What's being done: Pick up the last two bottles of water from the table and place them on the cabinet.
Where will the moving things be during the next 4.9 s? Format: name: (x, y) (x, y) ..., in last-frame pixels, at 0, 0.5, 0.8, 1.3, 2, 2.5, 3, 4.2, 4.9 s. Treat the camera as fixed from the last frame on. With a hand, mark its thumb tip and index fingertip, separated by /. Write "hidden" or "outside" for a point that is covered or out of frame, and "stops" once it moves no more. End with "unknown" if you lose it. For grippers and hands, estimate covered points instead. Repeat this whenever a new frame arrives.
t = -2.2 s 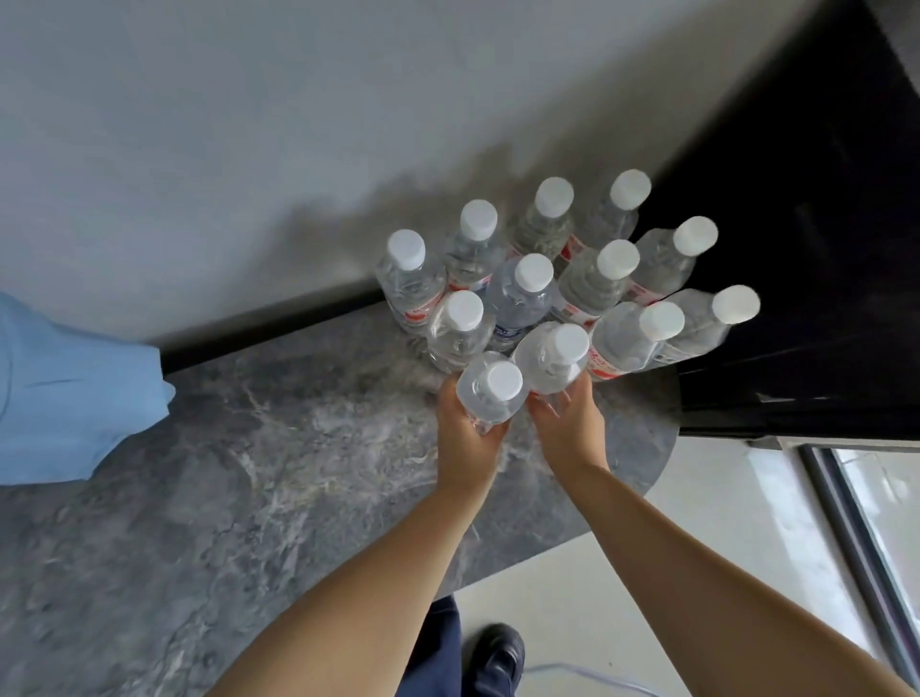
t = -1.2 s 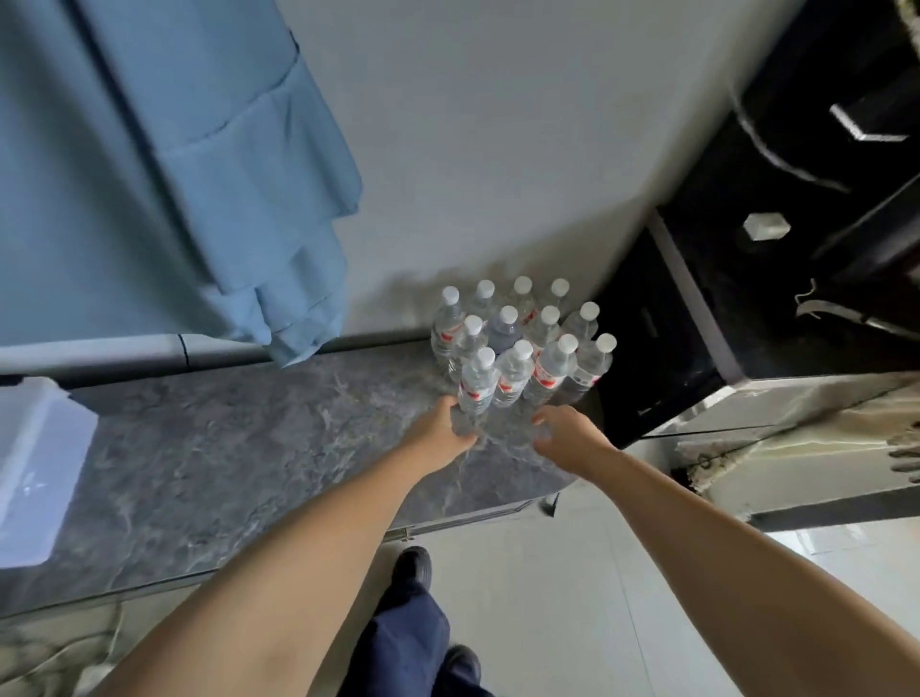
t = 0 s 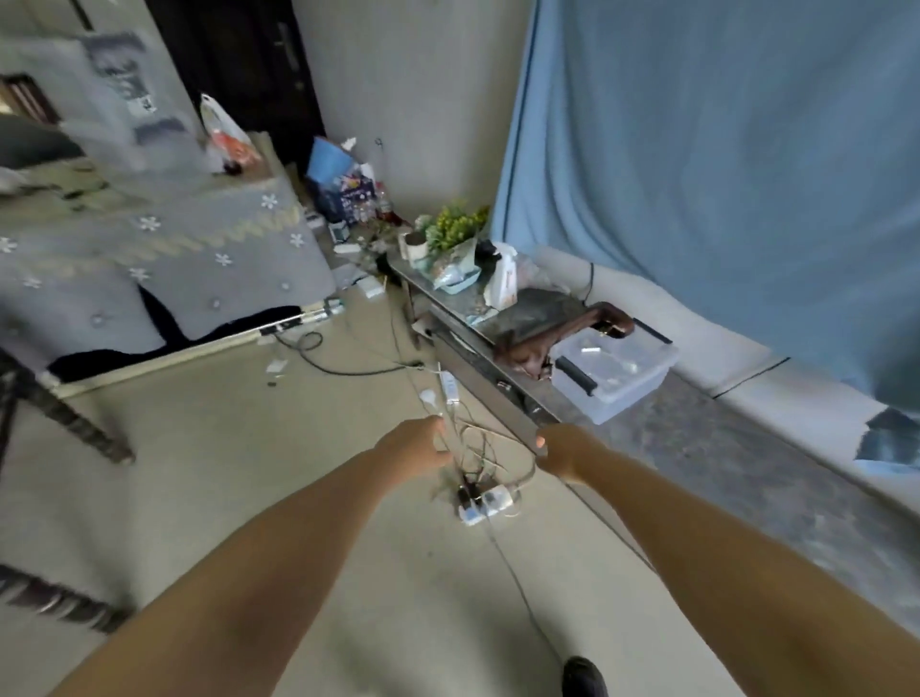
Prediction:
left hand: (447, 451)/(437, 429) (279, 378)/(265, 371) (236, 363)/(221, 364) (107, 339)/(91, 347) outside outside outside outside outside
right hand: (536, 455)/(534, 442) (361, 358)/(360, 353) (299, 324)/(300, 326) (166, 303)/(168, 305) outside/(2, 286) outside outside outside outside

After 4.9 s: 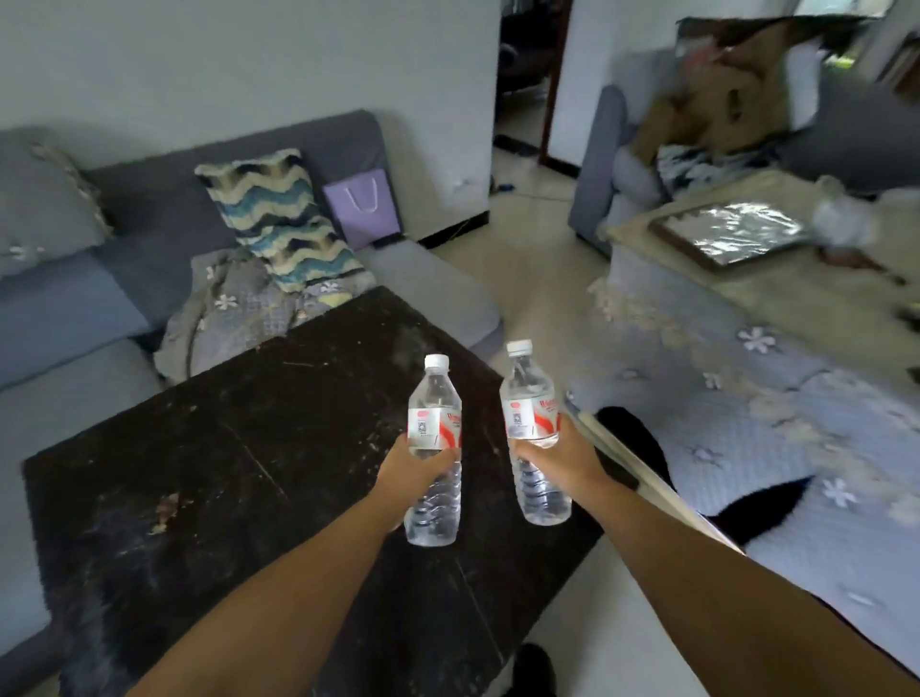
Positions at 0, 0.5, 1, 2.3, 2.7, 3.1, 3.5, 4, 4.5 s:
clear water bottle with red-white label: (434, 453) (802, 578) outside hidden hidden hidden hidden hidden hidden
clear water bottle with red-white label: (535, 435) outside hidden hidden hidden hidden hidden hidden hidden
left hand: (462, 455)/(448, 447) (850, 611)/(812, 584) outside unknown
right hand: (511, 448)/(532, 430) outside outside unknown

